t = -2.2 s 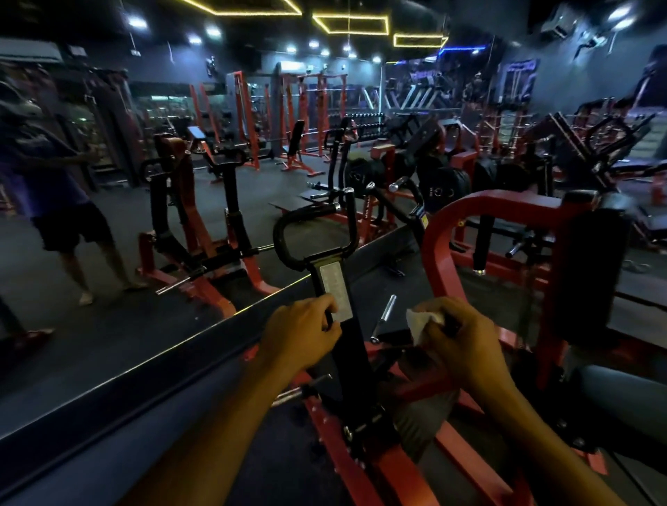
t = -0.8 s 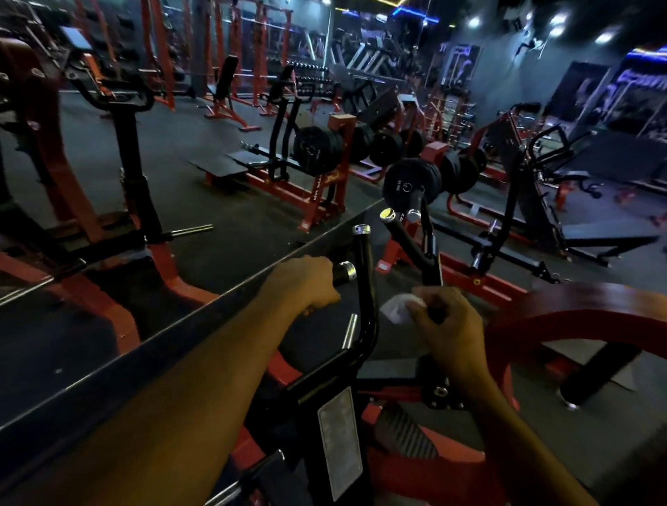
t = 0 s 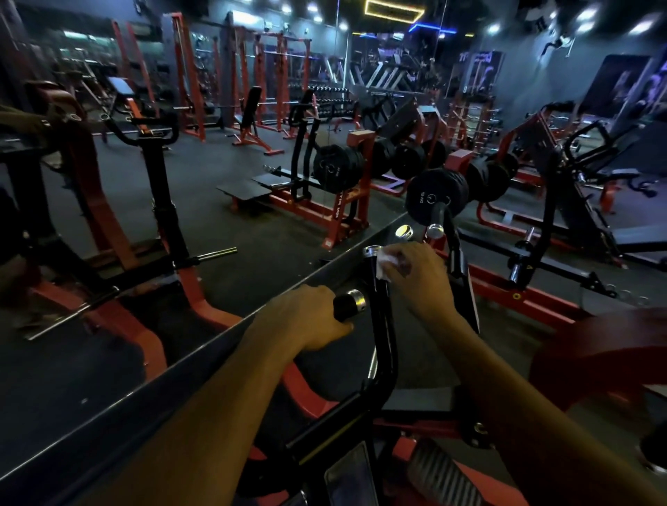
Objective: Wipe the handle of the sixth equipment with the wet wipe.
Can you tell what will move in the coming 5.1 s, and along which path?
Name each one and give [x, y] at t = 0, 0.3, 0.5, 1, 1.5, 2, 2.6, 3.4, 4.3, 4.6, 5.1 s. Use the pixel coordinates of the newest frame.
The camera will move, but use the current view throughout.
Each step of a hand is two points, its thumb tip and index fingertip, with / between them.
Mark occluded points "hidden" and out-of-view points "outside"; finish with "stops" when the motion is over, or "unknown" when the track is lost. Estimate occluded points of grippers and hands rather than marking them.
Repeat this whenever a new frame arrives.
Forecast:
white wet wipe: [386, 263] [385, 269] [378, 274] [372, 255] [361, 249] [376, 256] [373, 255] [371, 285] [394, 304] [387, 257] [387, 275]
right hand: [386, 261]/[384, 253] [383, 268]/[379, 264] [383, 284]/[377, 274] [372, 264]/[368, 249] [367, 241]/[361, 246] [380, 261]/[372, 250] [379, 270]/[369, 262] [378, 296]/[369, 287] [395, 309]/[393, 309] [389, 259]/[386, 259] [385, 270]/[378, 263]

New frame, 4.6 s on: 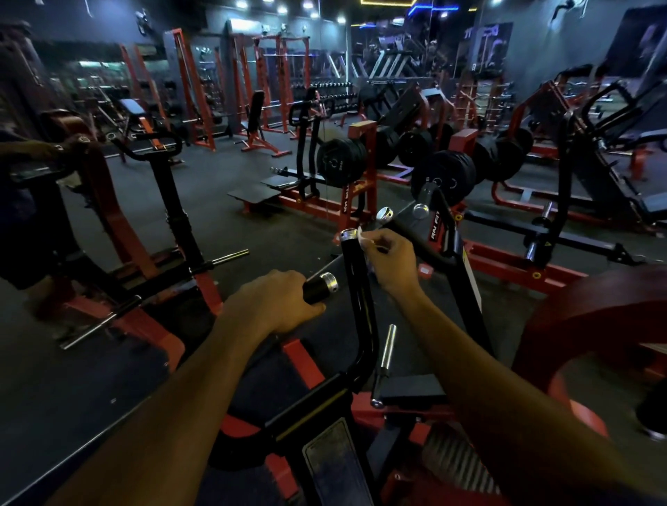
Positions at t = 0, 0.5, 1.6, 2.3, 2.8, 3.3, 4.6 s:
white wet wipe: [363, 239] [367, 258] [368, 281] [350, 258] [356, 314] [353, 301] [354, 368]
right hand: [364, 241]/[362, 241] [364, 253]/[357, 247] [372, 290]/[369, 286] [355, 265]/[348, 259] [362, 337]/[356, 331] [359, 312]/[352, 305] [351, 383]/[346, 375]

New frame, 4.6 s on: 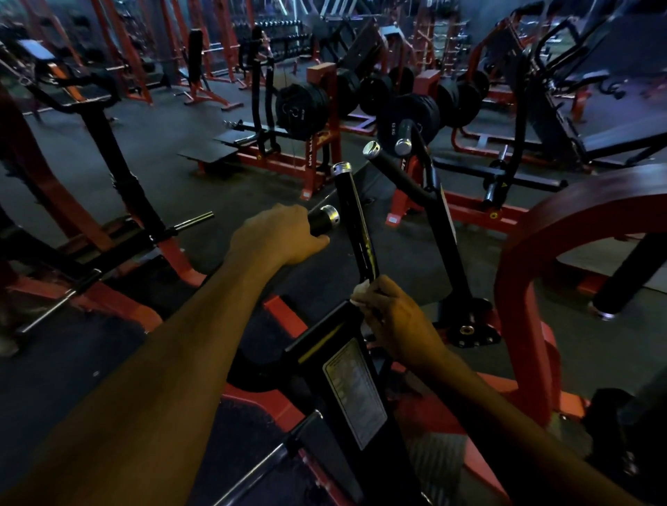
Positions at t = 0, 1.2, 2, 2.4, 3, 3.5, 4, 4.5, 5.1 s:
white wet wipe: [361, 293] [350, 230] [349, 194] [367, 195] [335, 193] [331, 184] [332, 183] [340, 208] [365, 207]
right hand: [359, 306]/[353, 301] [349, 237]/[349, 232] [352, 203]/[346, 204] [373, 195]/[371, 195] [347, 192]/[331, 196] [338, 184]/[328, 185] [346, 179]/[335, 181] [349, 207]/[338, 206] [361, 200]/[355, 198]

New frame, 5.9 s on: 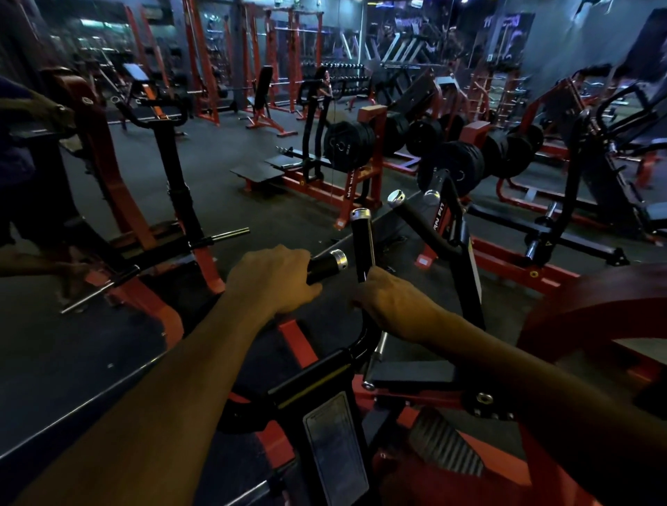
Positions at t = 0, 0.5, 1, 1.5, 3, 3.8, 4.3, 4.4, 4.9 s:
white wet wipe: [362, 233] [351, 218] [345, 220] [347, 232] hidden [382, 340] [359, 279] [341, 259] [342, 257]
left hand: [322, 281]/[302, 263] [322, 277]/[302, 262] [323, 277]/[304, 262] [323, 276]/[302, 264] [321, 283]/[302, 263] [322, 287]/[304, 265] [313, 289]/[309, 270] [299, 292]/[299, 271] [260, 303]/[254, 286]
right hand: [359, 309]/[355, 309] [362, 215]/[354, 210] [367, 230]/[353, 226] [360, 238]/[345, 234] [370, 374]/[358, 372] [381, 347]/[381, 350] [361, 283]/[362, 271] [345, 269]/[343, 258] [353, 260]/[337, 253]

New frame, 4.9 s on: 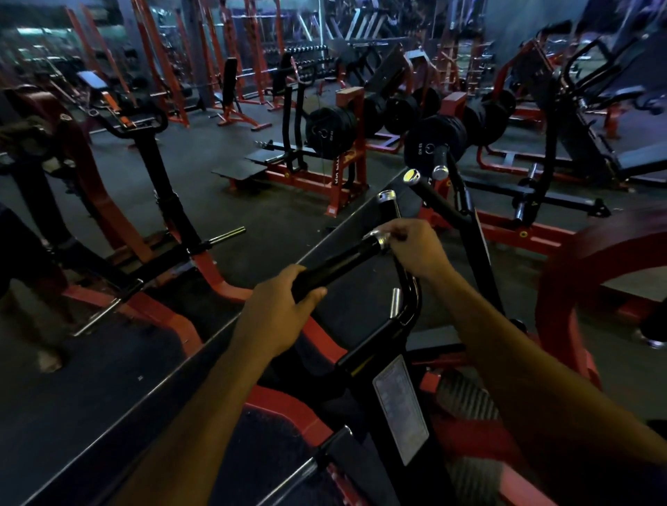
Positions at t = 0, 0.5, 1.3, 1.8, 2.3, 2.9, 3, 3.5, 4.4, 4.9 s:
white wet wipe: [379, 237] [365, 237] [344, 246] [327, 259] [322, 266] [312, 264] [296, 276] [296, 290] [275, 297] [305, 369]
left hand: [322, 287]/[310, 273] [316, 286]/[310, 268] [295, 319]/[285, 275] [290, 330]/[279, 281] [237, 350]/[245, 326] [230, 332]/[244, 324] [235, 320]/[249, 313] [278, 269]/[295, 248] [345, 286]/[367, 261] [353, 276]/[369, 271]
right hand: [389, 238]/[375, 233] [365, 248]/[360, 241] [351, 251]/[344, 247] [333, 268]/[324, 263] [332, 269]/[326, 262] [314, 271]/[305, 268] [302, 285]/[294, 282] [304, 289]/[296, 283] [272, 306]/[275, 298] [292, 391]/[291, 384]

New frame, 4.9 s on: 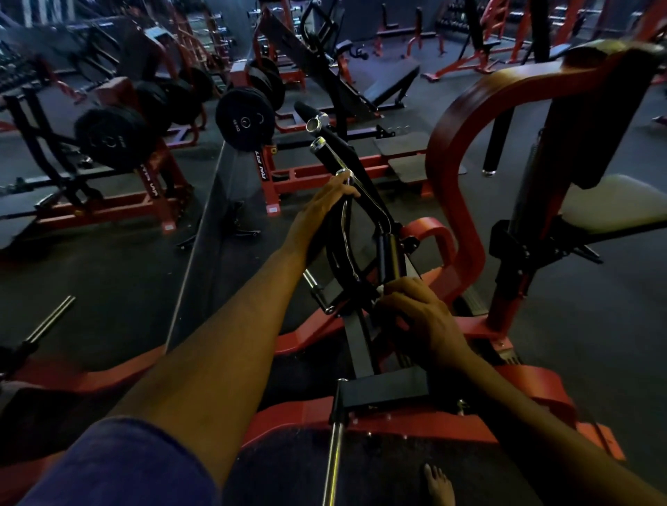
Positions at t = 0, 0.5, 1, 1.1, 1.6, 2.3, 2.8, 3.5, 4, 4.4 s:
white wet wipe: [379, 293] [397, 296] [397, 308] [397, 312] [397, 324] [335, 195] [341, 172] [351, 184] [329, 188] [343, 203]
left hand: [351, 211]/[362, 200] [350, 213]/[362, 202] [358, 218]/[359, 202] [358, 222]/[361, 199] [316, 215]/[348, 187] [296, 213]/[275, 182] [343, 213]/[324, 216] [343, 215]/[318, 217] [330, 220]/[314, 223] [333, 220]/[313, 223]
right hand: [381, 316]/[378, 311] [399, 306]/[398, 299] [392, 300]/[387, 289] [391, 304]/[385, 293] [395, 299]/[391, 295] [341, 198]/[334, 200] [341, 165]/[336, 170] [355, 184]/[339, 168] [352, 176]/[327, 186] [342, 203]/[334, 190]

